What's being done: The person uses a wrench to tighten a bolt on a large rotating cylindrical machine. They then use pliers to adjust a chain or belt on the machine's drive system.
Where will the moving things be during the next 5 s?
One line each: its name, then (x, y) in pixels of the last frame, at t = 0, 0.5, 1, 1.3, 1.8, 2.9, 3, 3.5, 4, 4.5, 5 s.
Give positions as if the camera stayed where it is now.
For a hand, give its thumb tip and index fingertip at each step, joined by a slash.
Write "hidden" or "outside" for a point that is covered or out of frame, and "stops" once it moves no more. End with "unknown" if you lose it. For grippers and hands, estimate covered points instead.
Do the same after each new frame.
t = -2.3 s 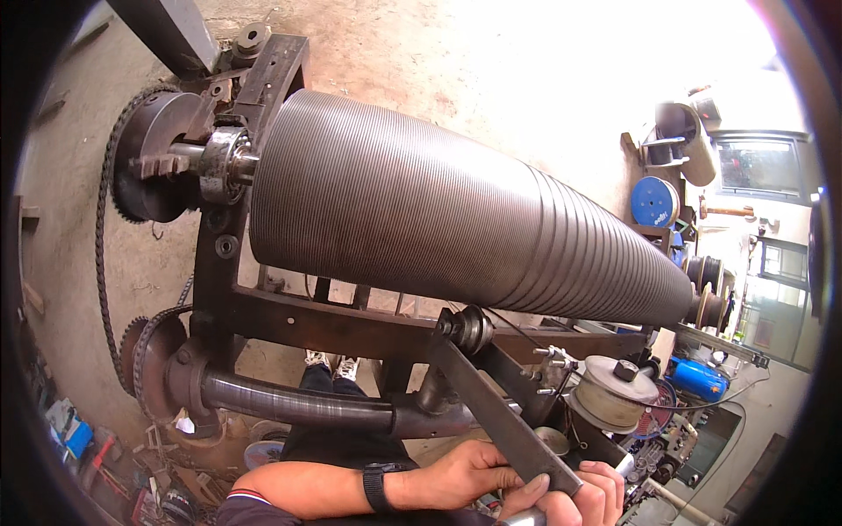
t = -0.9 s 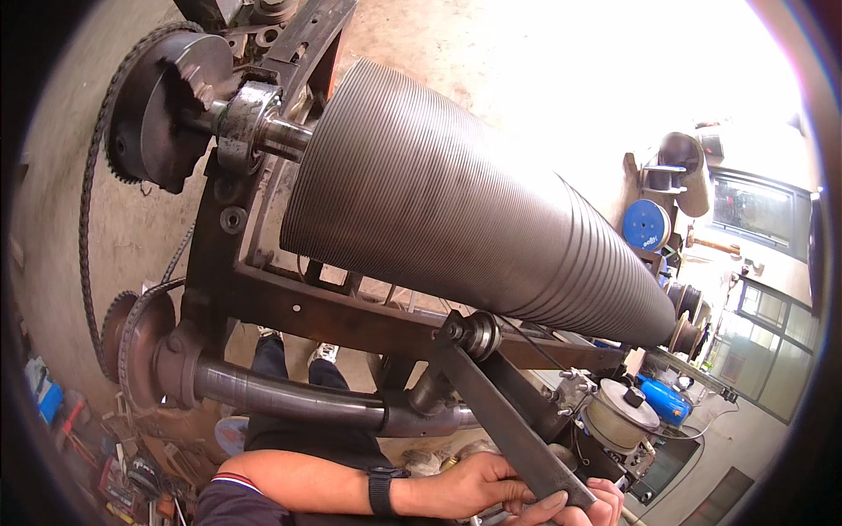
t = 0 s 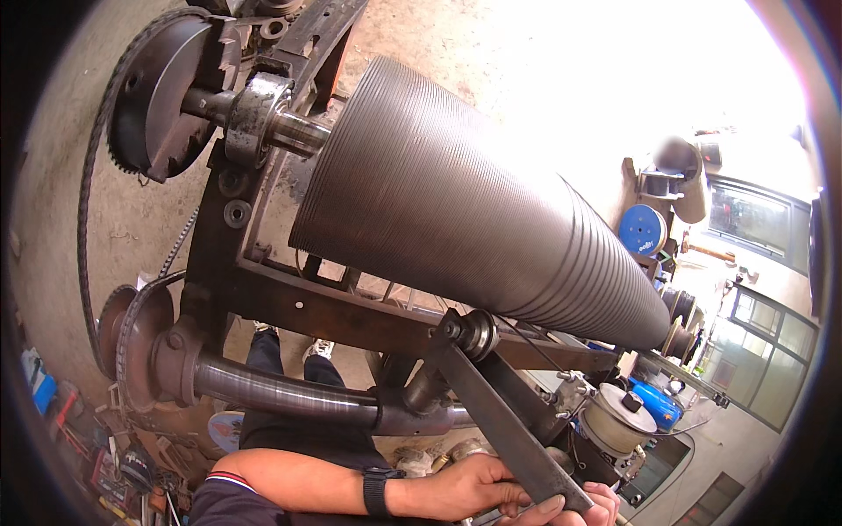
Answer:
flat steel lever with tubular handle: (508, 431) (505, 432) (506, 434) (505, 434) (499, 438) (484, 442) (482, 443) (476, 442) (468, 444) (465, 446) (459, 451)
left hand: (522, 494)/(532, 496) (520, 495)/(531, 496) (516, 497)/(527, 496) (513, 498)/(526, 496) (506, 500)/(520, 497) (480, 498)/(496, 493) (480, 498)/(496, 493) (483, 500)/(501, 497) (481, 499)/(498, 496) (480, 499)/(496, 496) (476, 501)/(493, 499)
right hand: (566, 492)/(566, 511) (565, 494)/(563, 512) (561, 497)/(562, 515) (566, 496)/(564, 517) (557, 503)/(556, 521) (533, 508)/outside (533, 508)/outside (530, 511)/outside (528, 509)/outside (519, 516)/outside (512, 520)/outside

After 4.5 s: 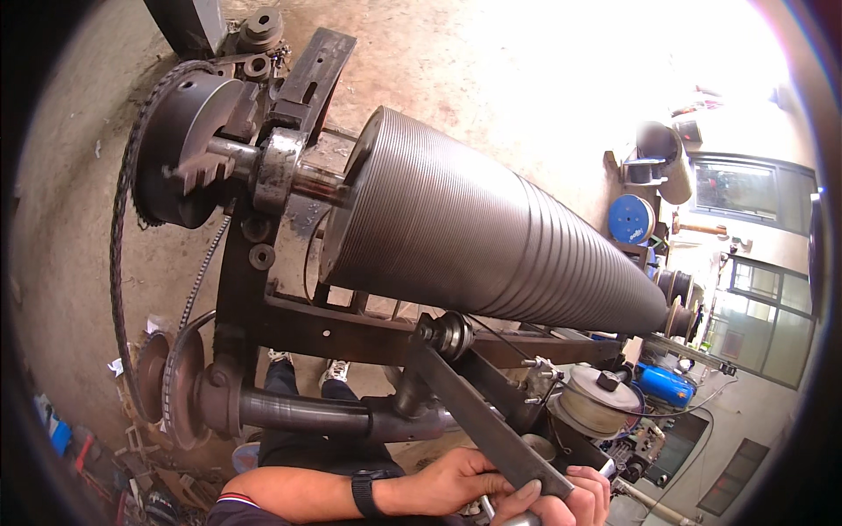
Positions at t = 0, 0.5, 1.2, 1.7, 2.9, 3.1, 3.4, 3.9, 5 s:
flat steel lever with tubular handle: (492, 426) (488, 430) (479, 430) (471, 429) (458, 434) (456, 435) (454, 437) (446, 438) (425, 437)
left hand: (509, 482)/(523, 479) (506, 484)/(520, 481) (499, 484)/(514, 482) (501, 485)/(519, 483) (499, 489)/(516, 475) (496, 490)/(515, 475) (493, 491)/(513, 478) (490, 495)/(512, 479) (471, 503)/(491, 482)
right hand: (546, 477)/(550, 494) (540, 481)/(545, 498) (531, 486)/(536, 503) (532, 483)/(535, 504) (525, 491)/(528, 512) (523, 494)/(525, 515) (518, 497)/(521, 519) (512, 498)/(515, 521) (493, 507)/outside

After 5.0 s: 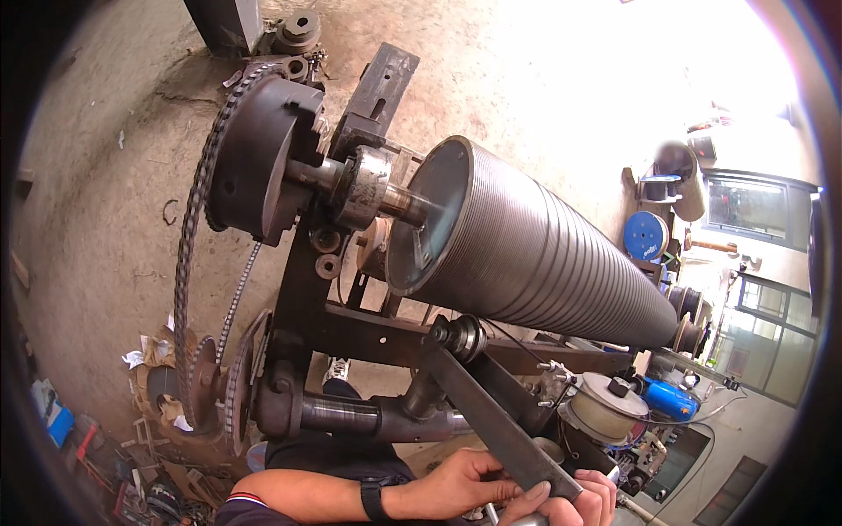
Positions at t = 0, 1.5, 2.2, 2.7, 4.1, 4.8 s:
flat steel lever with tubular handle: (500, 426) (482, 429) (475, 429) (468, 430) (454, 434) (445, 435)
left hand: (517, 489)/(535, 470) (502, 497)/(520, 480) (493, 493)/(507, 483) (484, 495)/(500, 487) (463, 499)/(480, 488) (453, 500)/(470, 494)
right hand: (555, 479)/(556, 498) (535, 488)/(538, 507) (529, 491)/(533, 511) (522, 492)/(525, 511) (499, 498)/(505, 516) (488, 501)/(495, 520)

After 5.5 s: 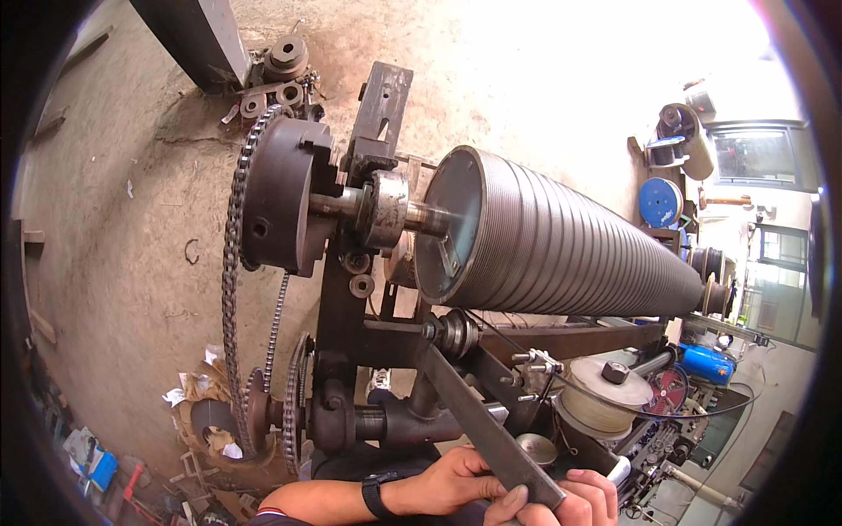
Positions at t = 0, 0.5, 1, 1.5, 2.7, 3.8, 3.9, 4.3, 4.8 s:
flat steel lever with tubular handle: (487, 429) (483, 428) (479, 427) (476, 427) (470, 427) (463, 430) stops
left hand: (505, 488)/(521, 481) (499, 491)/(518, 477) (498, 490)/(513, 480) (494, 491)/(511, 483) (491, 494)/(510, 484) stops
right hand: (532, 486)/(540, 502) (526, 488)/(535, 502) (522, 487)/(532, 503) (519, 489)/(529, 505) (515, 488)/(523, 507) (510, 492)/(518, 511) stops

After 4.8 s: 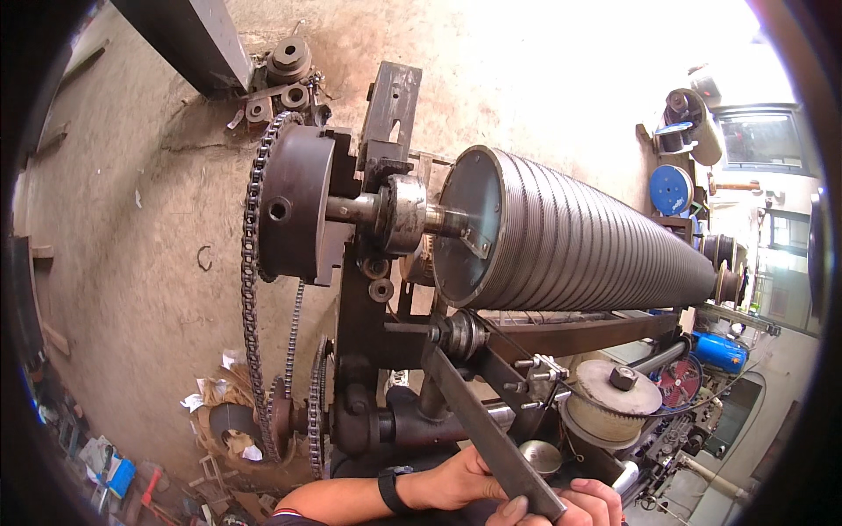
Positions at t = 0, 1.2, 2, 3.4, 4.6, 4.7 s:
flat steel lever with tubular handle: (487, 434) (497, 441) (497, 445) (507, 456) (504, 445) (505, 444)
left hand: (510, 491)/(530, 478) (497, 472)/(515, 472) (472, 457)/(497, 453) (413, 368)/(412, 360) (472, 288)/(456, 288) (471, 287)/(456, 287)
right hand: (531, 495)/(539, 510) (524, 501)/(538, 505) (512, 487)/(522, 500) (520, 499)/(538, 506) (507, 507)/(531, 512) (508, 507)/(531, 511)

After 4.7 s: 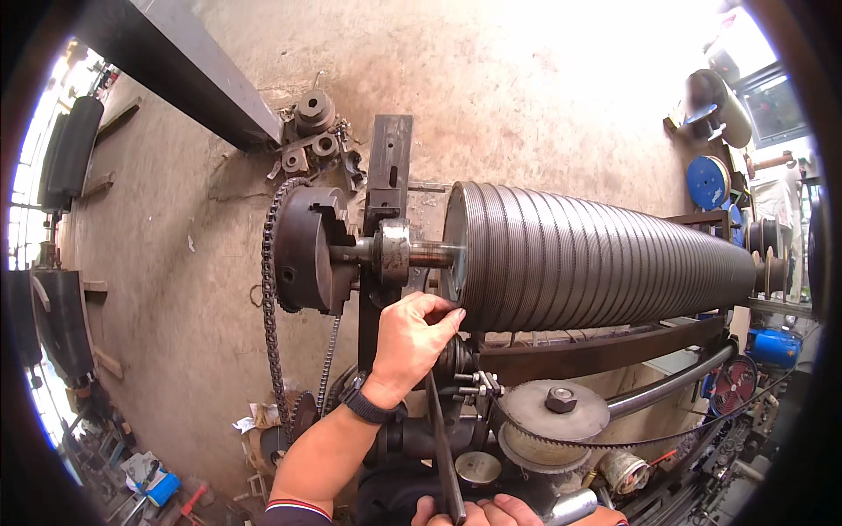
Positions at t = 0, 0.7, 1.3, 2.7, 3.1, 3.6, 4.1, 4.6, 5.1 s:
left hand: (461, 313)/(449, 314) (439, 318)/(434, 323) (464, 477)/(492, 470) (491, 491)/(514, 487) (489, 490)/(513, 486) (490, 490)/(513, 486) (494, 488)/(520, 476) (476, 478)/(515, 472) (467, 475)/(502, 474)
right hand: (437, 507)/(460, 518) (442, 506)/(461, 516) (456, 502)/(457, 511) (458, 503)/(462, 513) unknown

